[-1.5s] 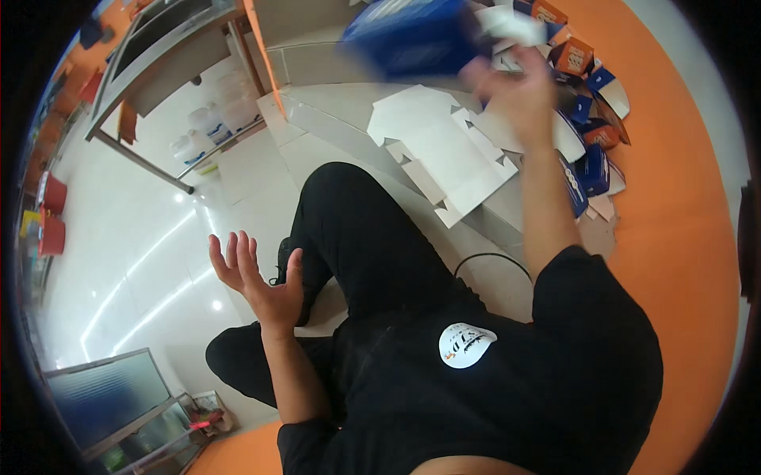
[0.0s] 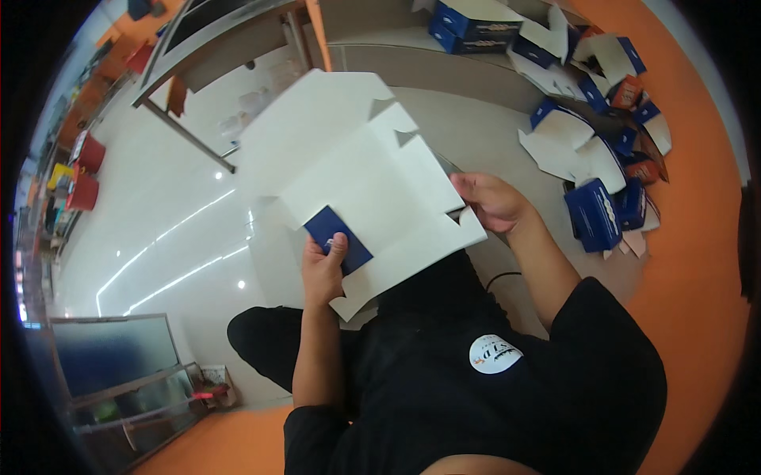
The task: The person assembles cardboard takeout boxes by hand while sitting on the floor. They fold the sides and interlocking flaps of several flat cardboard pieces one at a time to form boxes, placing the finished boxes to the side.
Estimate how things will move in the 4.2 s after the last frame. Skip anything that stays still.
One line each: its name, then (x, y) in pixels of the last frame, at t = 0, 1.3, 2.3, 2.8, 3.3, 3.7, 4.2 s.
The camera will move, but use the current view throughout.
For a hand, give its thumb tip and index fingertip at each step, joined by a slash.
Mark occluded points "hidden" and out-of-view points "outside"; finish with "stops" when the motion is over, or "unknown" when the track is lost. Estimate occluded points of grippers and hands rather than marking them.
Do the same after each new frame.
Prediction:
blue and orange foldable takeout box: (351, 184) (307, 213) (301, 214) (357, 221) (361, 218) (358, 212) (351, 215)
left hand: (337, 230)/(333, 219) (328, 230)/(325, 212) (365, 237)/(348, 217) (391, 280)/(388, 242) (370, 252)/(371, 245) (371, 249)/(367, 241) (378, 241)/(378, 238)
right hand: (453, 175)/(430, 181) (389, 247)/(371, 244) (379, 243)/(371, 229) (413, 176)/(403, 160) (433, 225)/(424, 203) (413, 259)/(412, 241) (406, 240)/(406, 231)

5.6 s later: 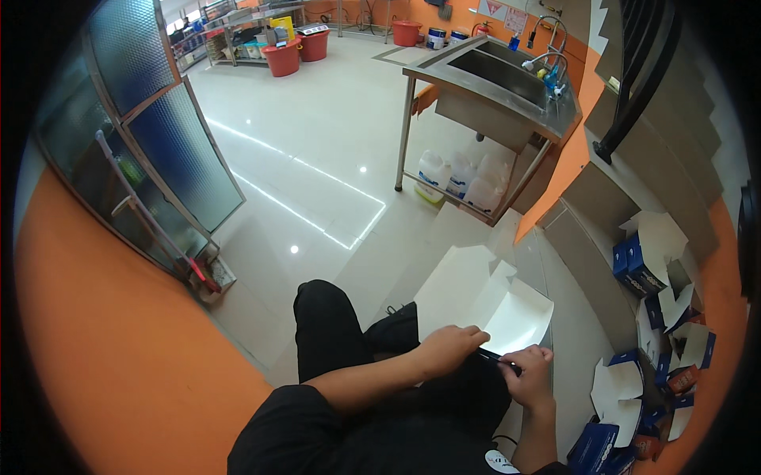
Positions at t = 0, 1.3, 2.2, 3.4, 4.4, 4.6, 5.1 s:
blue and orange foldable takeout box: (485, 309) (486, 304) (492, 300) (500, 292) (512, 301) (506, 306) (499, 311)
left hand: (469, 347)/(484, 336) (470, 345)/(494, 335) (480, 338)/(497, 333) (459, 331)/(448, 275) (477, 330)/(485, 290) (472, 329)/(484, 301) (469, 333)/(475, 326)
right hand: (502, 362)/(503, 359) (499, 364)/(499, 359) (494, 360)/(494, 356) (584, 328)/(577, 317) (534, 325)/(544, 315) (524, 328)/(535, 318) (508, 329)/(523, 321)

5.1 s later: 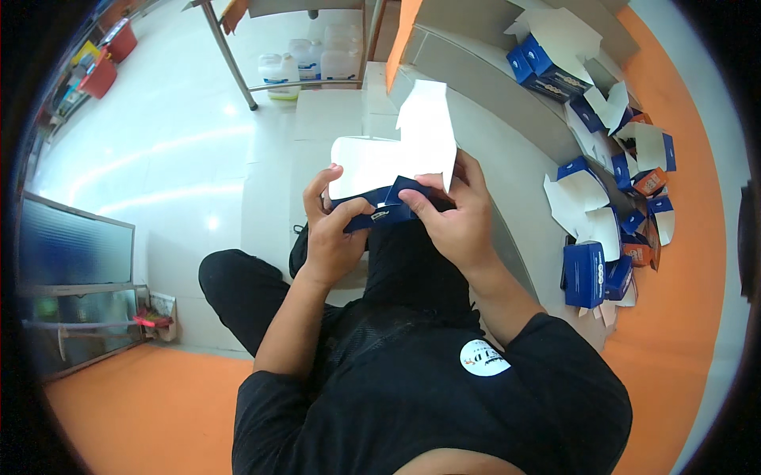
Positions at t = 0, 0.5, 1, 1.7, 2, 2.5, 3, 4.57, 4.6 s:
blue and orange foldable takeout box: (386, 176) (383, 183) (664, 153) (649, 135) (644, 129) hidden hidden hidden hidden
stack of flat cardboard box blanks: (591, 142) (591, 142) (591, 142) (645, 141) (667, 180) (684, 196) (422, 203) (391, 203) (391, 205)
left hand: (370, 215)/(367, 207) (367, 215)/(360, 203) (374, 207)/(364, 174) (358, 207)/(359, 190) (368, 206)/(370, 189) (460, 206)/(459, 182) (386, 233)/(379, 213) (342, 227)/(344, 210) (341, 228)/(343, 210)
right hand: (407, 193)/(421, 175) (408, 221)/(417, 175) (609, 157)/(632, 157) (646, 131)/(649, 134) (704, 168)/(705, 169) (706, 232)/(698, 232) (438, 295)/(439, 269) (587, 240)/(603, 242) (560, 232)/(575, 230)

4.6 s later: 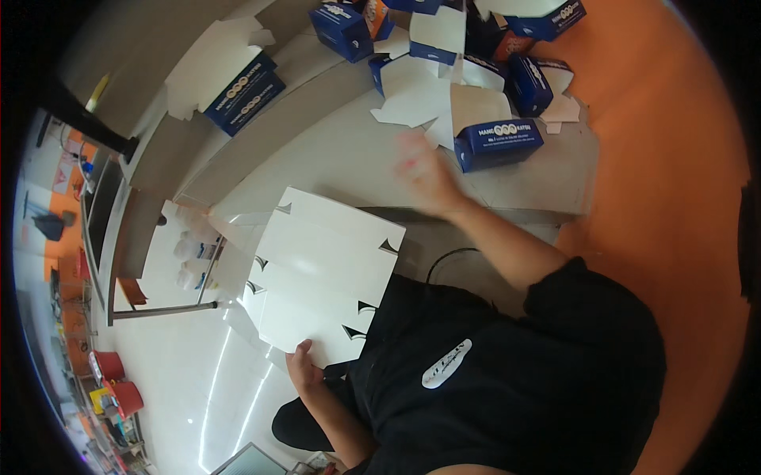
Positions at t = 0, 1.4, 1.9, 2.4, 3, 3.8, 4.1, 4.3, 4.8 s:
stack of flat cardboard box blanks: (323, 275) (326, 148) (330, 150) (321, 144) (347, 181) (341, 182) (336, 189) (335, 193) (333, 183)
left hand: (306, 339)/(299, 324) (286, 195)/(267, 191) (278, 197)/(260, 188) (275, 185)/(257, 182) (301, 198)/(296, 211) (301, 204)/(297, 211) (297, 203)/(291, 213) (294, 206)/(290, 217) (286, 181)/(283, 186)
right hand: (401, 160)/(417, 131) (395, 127)/(397, 113) (400, 128)/(404, 103) (389, 110)/(395, 97) (384, 139)/(393, 134) (376, 135)/(385, 124) (361, 144)/(366, 137) stops

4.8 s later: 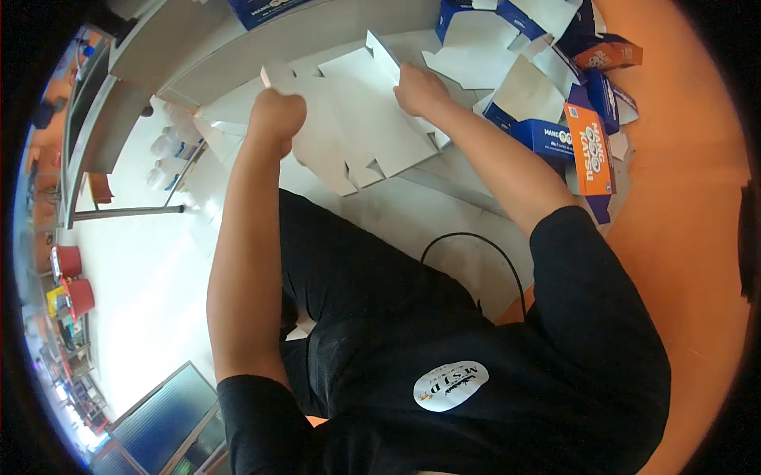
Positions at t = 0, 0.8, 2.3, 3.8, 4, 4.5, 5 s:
stack of flat cardboard box blanks: (348, 116) (369, 108) (384, 110) (359, 123) (356, 128) (353, 112) (357, 128)
left hand: (293, 99)/(288, 103) (350, 51)/(340, 59) (355, 88)/(334, 67) (290, 112)/(277, 103) (292, 123)/(282, 116) (286, 106)/(277, 93) (379, 192)/(391, 149)
right hand: (398, 88)/(407, 74) (389, 87)/(402, 79) (402, 91)/(418, 92) (422, 90)/(430, 75) (414, 94)/(425, 68) (384, 65)/(376, 50) (390, 80)/(385, 55)

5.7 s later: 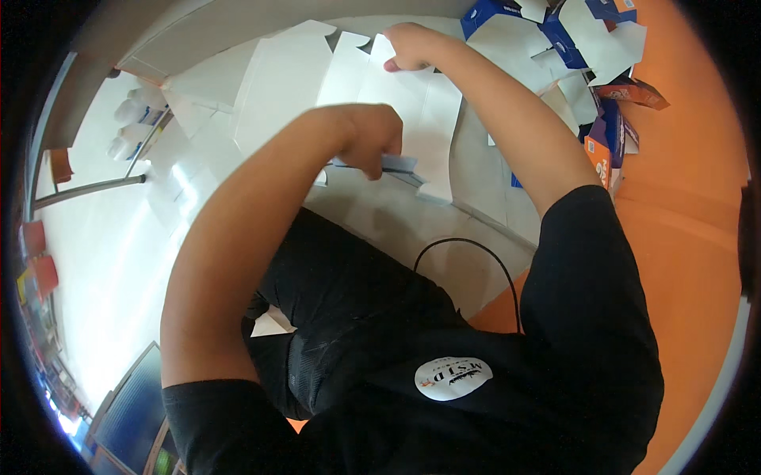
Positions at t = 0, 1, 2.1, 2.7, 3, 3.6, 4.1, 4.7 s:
stack of flat cardboard box blanks: (354, 109) (343, 121) (344, 114) (352, 106) (348, 105) (349, 101) (354, 92) (339, 105)
left hand: (369, 171)/(376, 164) (387, 170)/(387, 141) (367, 171)/(369, 167) (368, 152)/(374, 125) (369, 140)/(377, 115) (376, 140)/(375, 124) (371, 161)/(373, 147) (351, 158)/(362, 131)
right hand: (386, 65)/(388, 37) (386, 73)/(389, 60) (404, 183)/(408, 158) (393, 153)/(389, 137) (392, 145)/(385, 133) (425, 184)/(439, 145) (433, 143)/(434, 130) (431, 128)/(437, 116)

